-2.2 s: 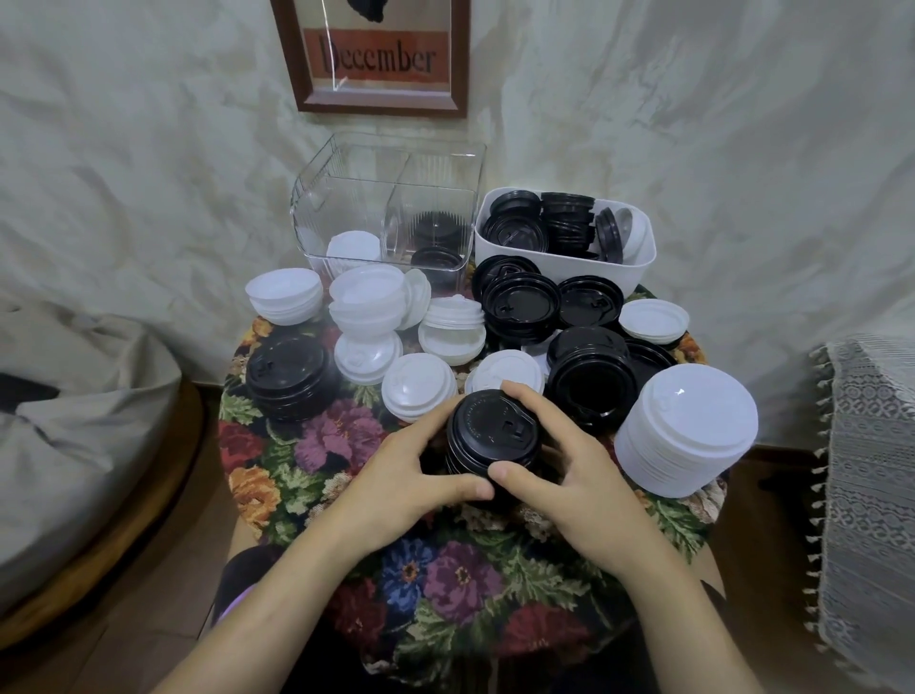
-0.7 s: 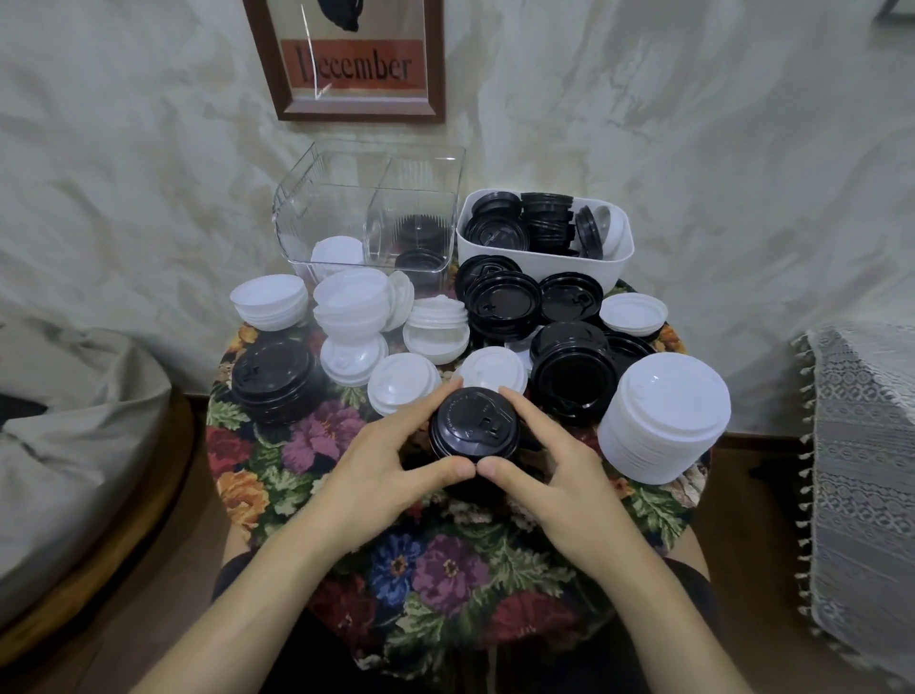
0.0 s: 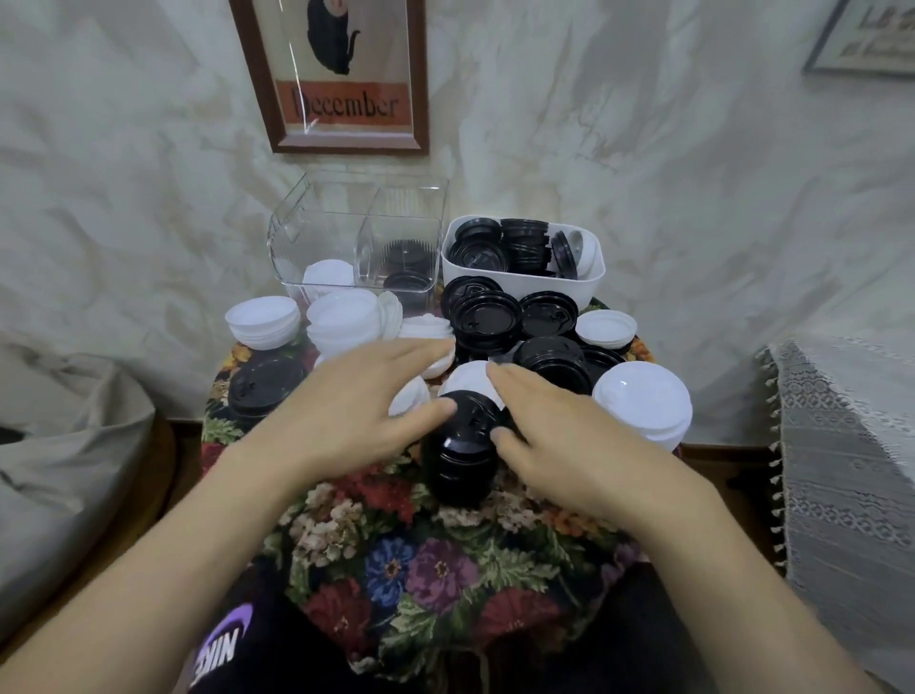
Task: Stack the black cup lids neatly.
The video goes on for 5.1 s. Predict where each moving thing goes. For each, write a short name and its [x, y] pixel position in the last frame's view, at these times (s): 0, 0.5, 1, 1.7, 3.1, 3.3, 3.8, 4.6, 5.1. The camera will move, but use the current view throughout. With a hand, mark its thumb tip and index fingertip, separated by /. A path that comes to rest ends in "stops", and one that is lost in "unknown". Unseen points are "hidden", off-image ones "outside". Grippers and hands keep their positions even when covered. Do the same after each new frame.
bunch of black cup lids: [525, 245] [525, 245] [525, 245] [524, 239] [505, 219] [461, 254] [408, 323] [402, 323] [395, 300]
left hand: [456, 398]/[458, 331] [482, 281]/[477, 230] [510, 255]/[498, 241] [512, 255]/[499, 248] [526, 252]/[486, 183] [479, 283]/[444, 225] [411, 316]/[393, 306] [408, 337]/[387, 307] [426, 337]/[382, 273]
right hand: [495, 422]/[485, 366] [523, 287]/[529, 234] [552, 259]/[556, 224] [530, 253]/[547, 216] [525, 202]/[508, 214] [463, 227]/[450, 248] [425, 344]/[412, 306] [434, 334]/[439, 311] [467, 282]/[471, 279]

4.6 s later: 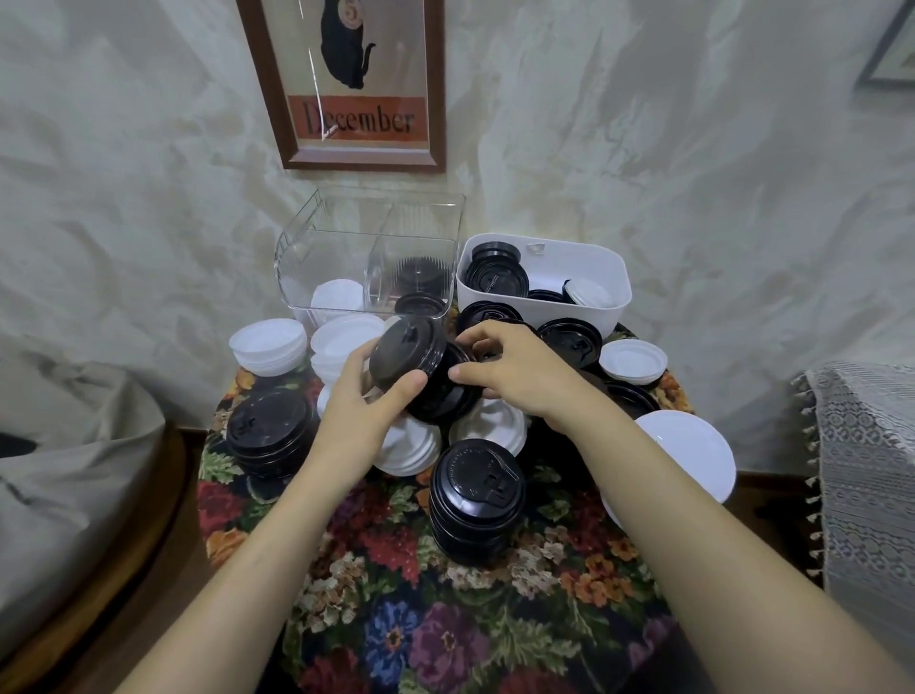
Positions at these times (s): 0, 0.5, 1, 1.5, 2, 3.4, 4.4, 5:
bunch of black cup lids: [412, 359] [404, 337] [427, 331] [389, 346] [297, 366] [261, 429] [263, 428] [269, 423]
left hand: [418, 376]/[396, 340] [437, 378]/[390, 307] [419, 369]/[395, 303] [345, 358]/[363, 328] [262, 377]/[283, 375] unknown
right hand: [446, 371]/[452, 345] [482, 315]/[487, 310] [424, 356]/[442, 290] [370, 410]/[397, 278] [270, 411]/[315, 302] [251, 457]/[271, 385] [261, 454]/[296, 383] [286, 437]/[303, 406]

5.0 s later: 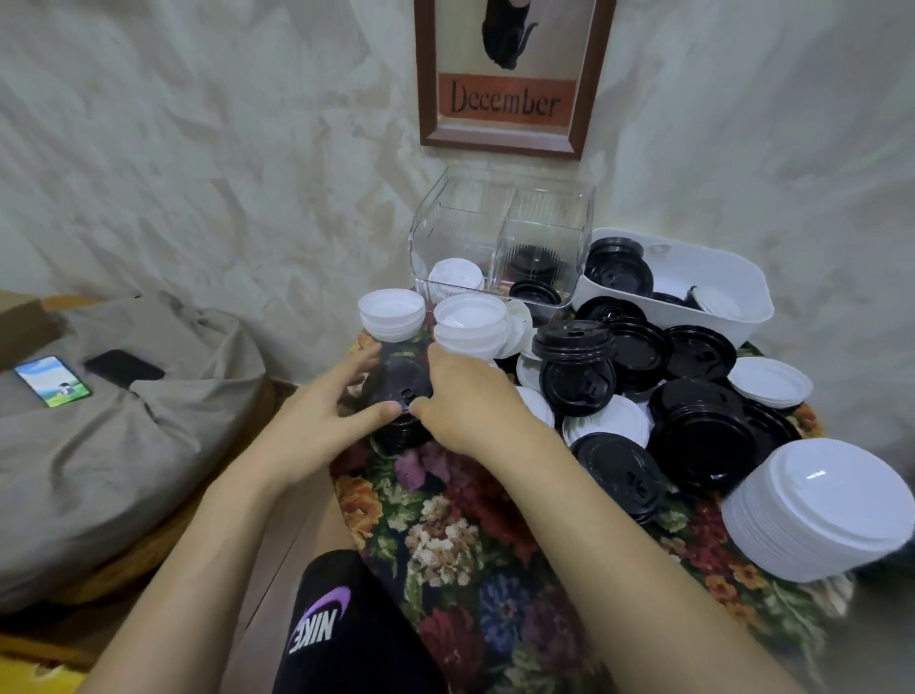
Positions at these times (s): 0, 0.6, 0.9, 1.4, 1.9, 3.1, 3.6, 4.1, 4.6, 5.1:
small stack of black cup lids: [573, 341] [569, 337] [572, 336] [464, 325] [397, 376] hidden [401, 383] stops
short stack of black cup lids: [578, 384] [578, 384] [578, 384] [578, 384] [578, 384] hidden [586, 379] [574, 372] [590, 361] [594, 352]
left hand: [401, 404]/[390, 340] [573, 351]/[553, 315] [578, 353]/[556, 312] [472, 355]/[444, 298] [395, 410]/[375, 353] [473, 378]/[464, 320] [576, 385]/[575, 352] [562, 388]/[570, 324] [563, 362]/[577, 314] [555, 334]/[575, 316]
right hand: [419, 400]/[433, 374] [590, 329]/[597, 321] [588, 348]/[596, 318] [489, 341]/[488, 305] [406, 397]/[415, 352] [535, 361]/[549, 336] [596, 385]/[605, 358] [592, 369]/[591, 335] [603, 356]/[603, 339] [615, 347]/[606, 337]

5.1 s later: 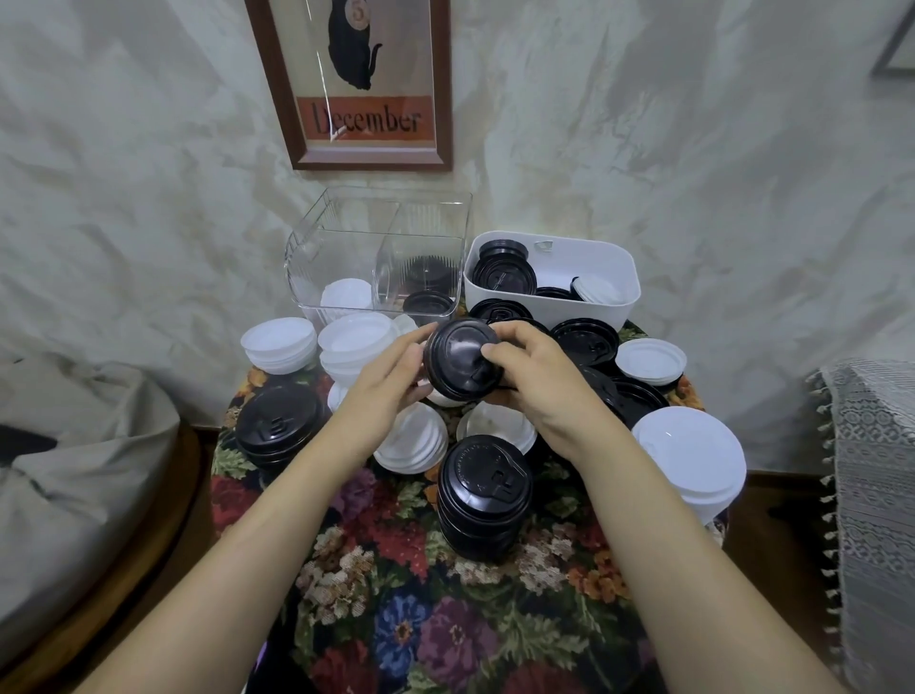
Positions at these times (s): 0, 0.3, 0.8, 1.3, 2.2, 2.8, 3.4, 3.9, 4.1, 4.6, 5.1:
short stack of black cup lids: [463, 358] [471, 354] [466, 358] [478, 362] [507, 448] [501, 464] [489, 463] [499, 446] [492, 456] [486, 469] [481, 468]
left hand: [422, 346]/[443, 325] [436, 357]/[440, 323] [434, 354]/[442, 327] [442, 370]/[454, 330] [461, 491]/[474, 420] [487, 522]/[474, 434] [488, 520]/[479, 426] [478, 525]/[468, 435] [478, 523]/[468, 432] [480, 524]/[472, 437] [486, 537]/[474, 441]
right hand: [483, 349]/[475, 341] [498, 335]/[487, 323] [441, 401]/[479, 304] [453, 398]/[485, 295] [481, 483]/[524, 377] [482, 507]/[503, 407] [473, 522]/[481, 414] [495, 479]/[513, 395] [482, 493]/[499, 405] [477, 515]/[489, 420] [470, 521]/[478, 428]

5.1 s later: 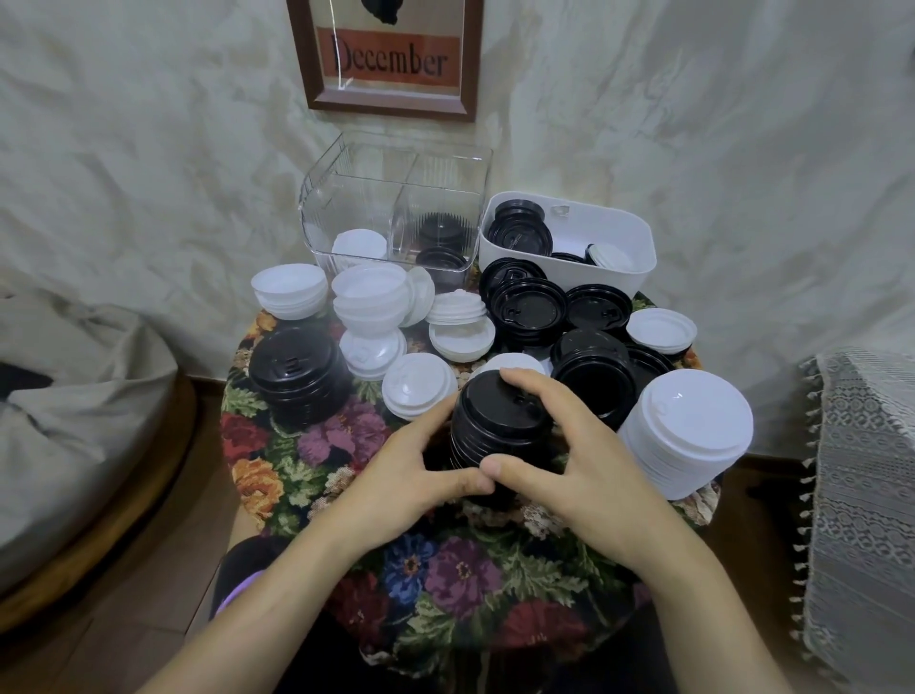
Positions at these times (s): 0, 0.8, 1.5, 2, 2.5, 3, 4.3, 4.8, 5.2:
left hand: [498, 480]/[490, 390] [505, 485]/[490, 397] [506, 490]/[494, 387] [498, 463]/[492, 372] [487, 458]/[481, 379] [484, 462]/[483, 385] [491, 313]/[506, 278] [519, 333]/[530, 312] [505, 323]/[508, 313]
right hand: [488, 459]/[499, 373] [480, 457]/[504, 377] [483, 461]/[526, 365] [509, 448]/[525, 375] [491, 450]/[512, 371] [490, 455]/[511, 377] [539, 332]/[545, 316] [550, 330]/[534, 314] [550, 328]/[531, 309]

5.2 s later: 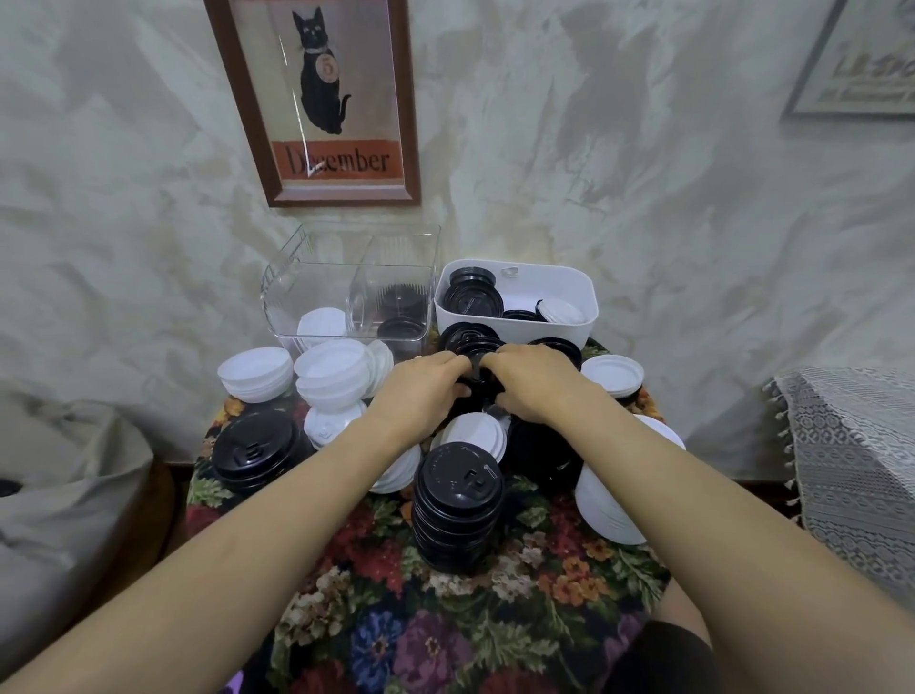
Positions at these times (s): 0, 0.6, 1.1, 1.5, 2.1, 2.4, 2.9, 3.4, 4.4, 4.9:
stack of nested black cup lids: [480, 381] [468, 390] [458, 406] [438, 378] [429, 365] [427, 375] [421, 375] [423, 379] [417, 370] [420, 366]
left hand: [461, 384]/[464, 375] [447, 390]/[452, 370] [437, 408]/[442, 383] [467, 416]/[425, 330] [455, 395]/[411, 309] [447, 402]/[414, 329] [437, 399]/[411, 325] [435, 401]/[415, 334] [429, 389]/[413, 330] [434, 385]/[413, 323]
right hand: [505, 385]/[486, 368] [492, 384]/[487, 373] [470, 411]/[480, 395] [453, 382]/[466, 386] [448, 375]/[448, 369] [448, 378]/[452, 388] [445, 377]/[445, 389] [449, 378]/[449, 390] [441, 367]/[435, 377] [438, 359]/[441, 372]

